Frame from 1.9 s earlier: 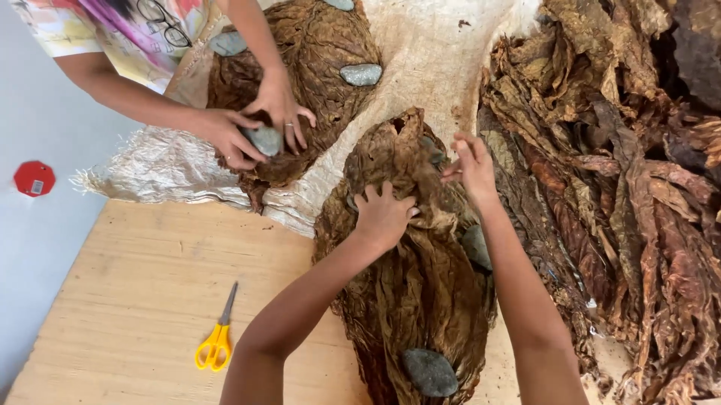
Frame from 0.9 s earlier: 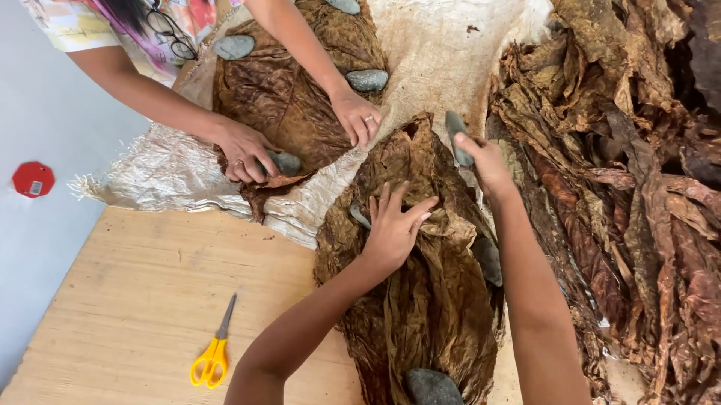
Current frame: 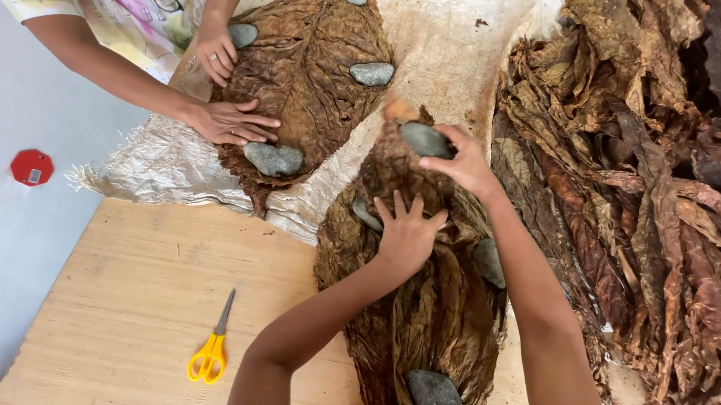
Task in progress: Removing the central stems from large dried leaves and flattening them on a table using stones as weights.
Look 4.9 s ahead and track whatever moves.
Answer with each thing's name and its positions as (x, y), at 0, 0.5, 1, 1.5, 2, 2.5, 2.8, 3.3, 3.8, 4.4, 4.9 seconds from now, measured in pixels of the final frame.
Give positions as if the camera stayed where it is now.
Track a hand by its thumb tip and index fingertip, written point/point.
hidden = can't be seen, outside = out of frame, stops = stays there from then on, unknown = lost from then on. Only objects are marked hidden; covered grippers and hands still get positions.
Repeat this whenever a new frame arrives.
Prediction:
smooth dark grey-green oblong stone: (426, 139) (446, 138) (425, 151) stops
large olive-brown dried leaf: (421, 283) (423, 285) (426, 287) (431, 288) (431, 304) (428, 297) (432, 297) (422, 300) (419, 306) (419, 301) (413, 302)
left hand: (444, 224)/(442, 218) (453, 225)/(447, 227) (447, 231)/(441, 233) (446, 233)/(443, 224) (441, 289)/(413, 240) (359, 320)/(362, 287) (384, 218)/(381, 205) (397, 213)/(397, 191) (414, 233)/(385, 214) (377, 239)/(365, 214) (372, 235)/(360, 220)
right hand: (416, 167)/(429, 131) (434, 159)/(454, 132) (420, 170)/(434, 139) (450, 186)/(460, 201) (481, 217)/(488, 194) (508, 254)/(513, 228) (503, 215)/(524, 204) (424, 233)/(435, 199) (436, 225)/(439, 194) (413, 224)/(434, 228) (387, 232)/(406, 190)

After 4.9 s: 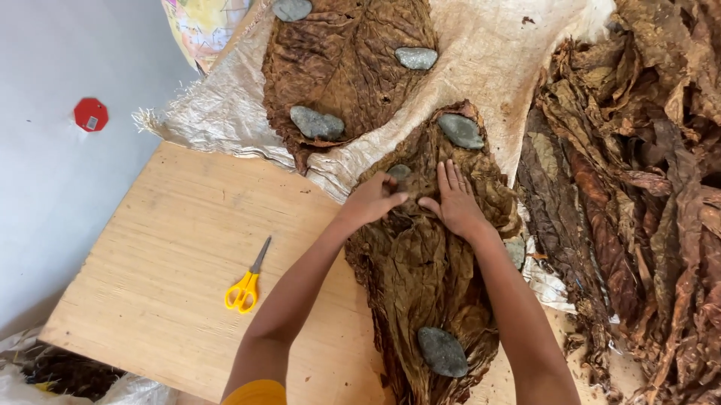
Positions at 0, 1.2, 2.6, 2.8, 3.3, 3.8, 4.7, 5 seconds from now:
large olive-brown dried leaf: (434, 264) (441, 257) (453, 258) (451, 258) (450, 259) (454, 258) stops
left hand: (405, 196)/(393, 184) (409, 195)/(417, 182) (485, 232)/(464, 222) (476, 233)/(459, 220) (463, 237)/(452, 225) (468, 224)/(460, 198) (482, 278)/(454, 223) (506, 283)/(474, 228)
right hand: (417, 198)/(439, 164) (489, 208)/(495, 186) (538, 197)/(538, 203) (505, 177)/(512, 189) (481, 177)/(480, 148) (494, 181)/(517, 145) (524, 241)/(530, 242) (519, 232)/(522, 238)

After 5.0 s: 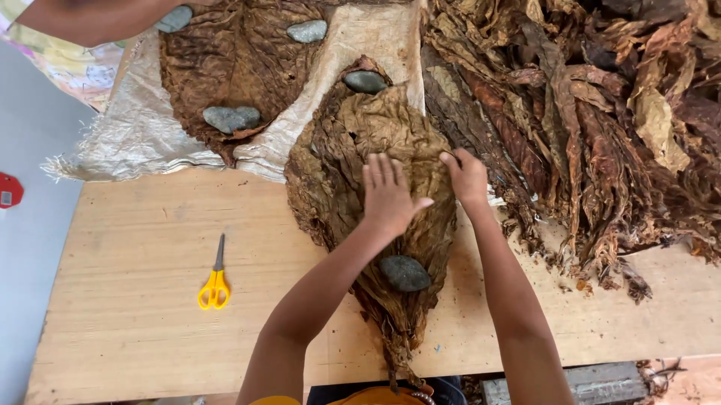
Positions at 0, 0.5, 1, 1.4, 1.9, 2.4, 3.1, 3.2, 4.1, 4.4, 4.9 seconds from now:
speckled grey angular stone: hidden hidden (434, 166) (439, 164) (469, 152) (434, 163) stops
large olive-brown dried leaf: (394, 194) (393, 193) (386, 195) (385, 196) (386, 196) (385, 195) (384, 199) (381, 201) (380, 202) (382, 201) (391, 197)
left hand: (433, 197)/(396, 162) (434, 213)/(404, 170) (410, 192)/(398, 167) (414, 191)/(403, 167) (422, 195)/(425, 171) (443, 200)/(438, 181) (351, 229)/(340, 211) (362, 224)/(327, 207) (346, 203)/(328, 204) (339, 188)/(336, 188) (373, 195)/(369, 200)
right hand: (440, 156)/(446, 161) (434, 196)/(443, 149) (446, 169)/(448, 148) (427, 183)/(430, 151) (468, 165)/(475, 131) (421, 180)/(431, 154) (447, 216)/(462, 196) (429, 227)/(446, 217) (422, 205)/(421, 194) (368, 219)/(381, 175) (377, 222)/(382, 180)

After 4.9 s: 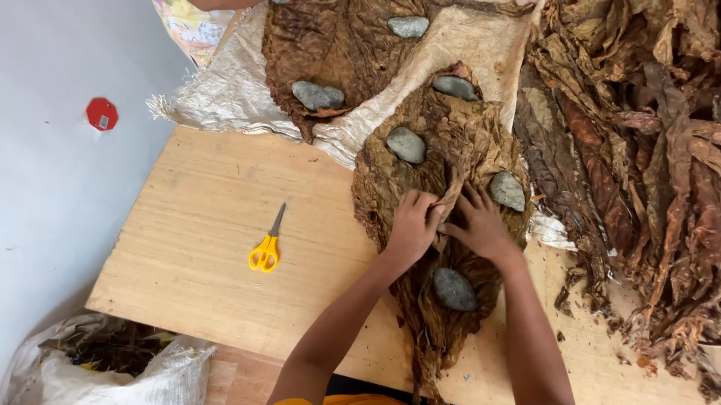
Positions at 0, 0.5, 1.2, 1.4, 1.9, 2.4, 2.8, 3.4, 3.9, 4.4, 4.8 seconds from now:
rounded grey-green stone: (406, 145) (396, 138) (445, 185) (429, 202) (427, 202) (407, 162) stops
left hand: (440, 205)/(435, 208) (440, 212)/(431, 216) (385, 187)/(378, 180) (402, 177)/(383, 172) (429, 135)/(406, 129) (400, 127)/(390, 118) (454, 377)/(483, 378) outside (408, 206)/(399, 199) (378, 201)/(369, 202) (362, 181)/(360, 175)
right hand: (434, 231)/(450, 191) (394, 148)/(396, 124) (440, 206)/(443, 163) (424, 216)/(419, 183) (428, 220)/(426, 184) (406, 176)/(401, 144) (466, 197)/(465, 180) (467, 212)/(463, 202) (413, 180)/(414, 166) (406, 202)/(405, 175) (388, 247)/(384, 199)

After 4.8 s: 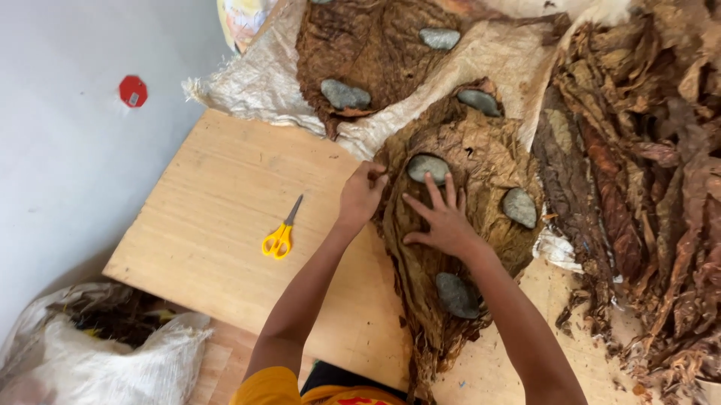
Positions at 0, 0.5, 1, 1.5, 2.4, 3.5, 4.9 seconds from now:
smooth dark grey-green oblong stone: (479, 101) (479, 101) (479, 101) (479, 101) (479, 101) (478, 94) (517, 40)
large olive-brown dried leaf: (460, 216) (462, 216) (463, 213) (465, 210) (464, 212) (461, 203) (464, 201)
left hand: (383, 176)/(381, 170) (453, 103)/(435, 119) (475, 89)/(463, 86) (448, 76)/(436, 75) (477, 110)/(478, 93) (493, 151)/(482, 125) (492, 152)/(486, 124)
right hand: (401, 242)/(402, 195) (523, 123)/(524, 120) (504, 100)/(516, 96) (507, 107)/(524, 94) (534, 106)/(533, 118) (476, 104)/(479, 81) (505, 44)/(522, 28)

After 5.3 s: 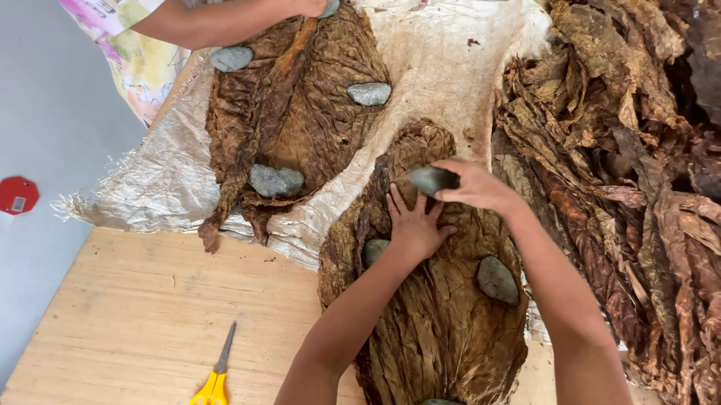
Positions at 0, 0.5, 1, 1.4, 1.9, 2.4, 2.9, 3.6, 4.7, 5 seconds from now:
smooth dark grey-green oblong stone: (433, 180) (418, 146) (423, 148) (423, 148) (423, 148) (423, 148) (423, 148) (423, 148) (428, 133) (434, 136)
right hand: (434, 197)/(432, 167) (416, 159)/(418, 139) (440, 129)/(445, 128) (430, 131)/(431, 109) (431, 125)/(436, 105) (428, 127)/(437, 114) (436, 109)/(442, 101) (448, 130)/(454, 123) (419, 147)/(436, 137) (461, 143)/(469, 147)

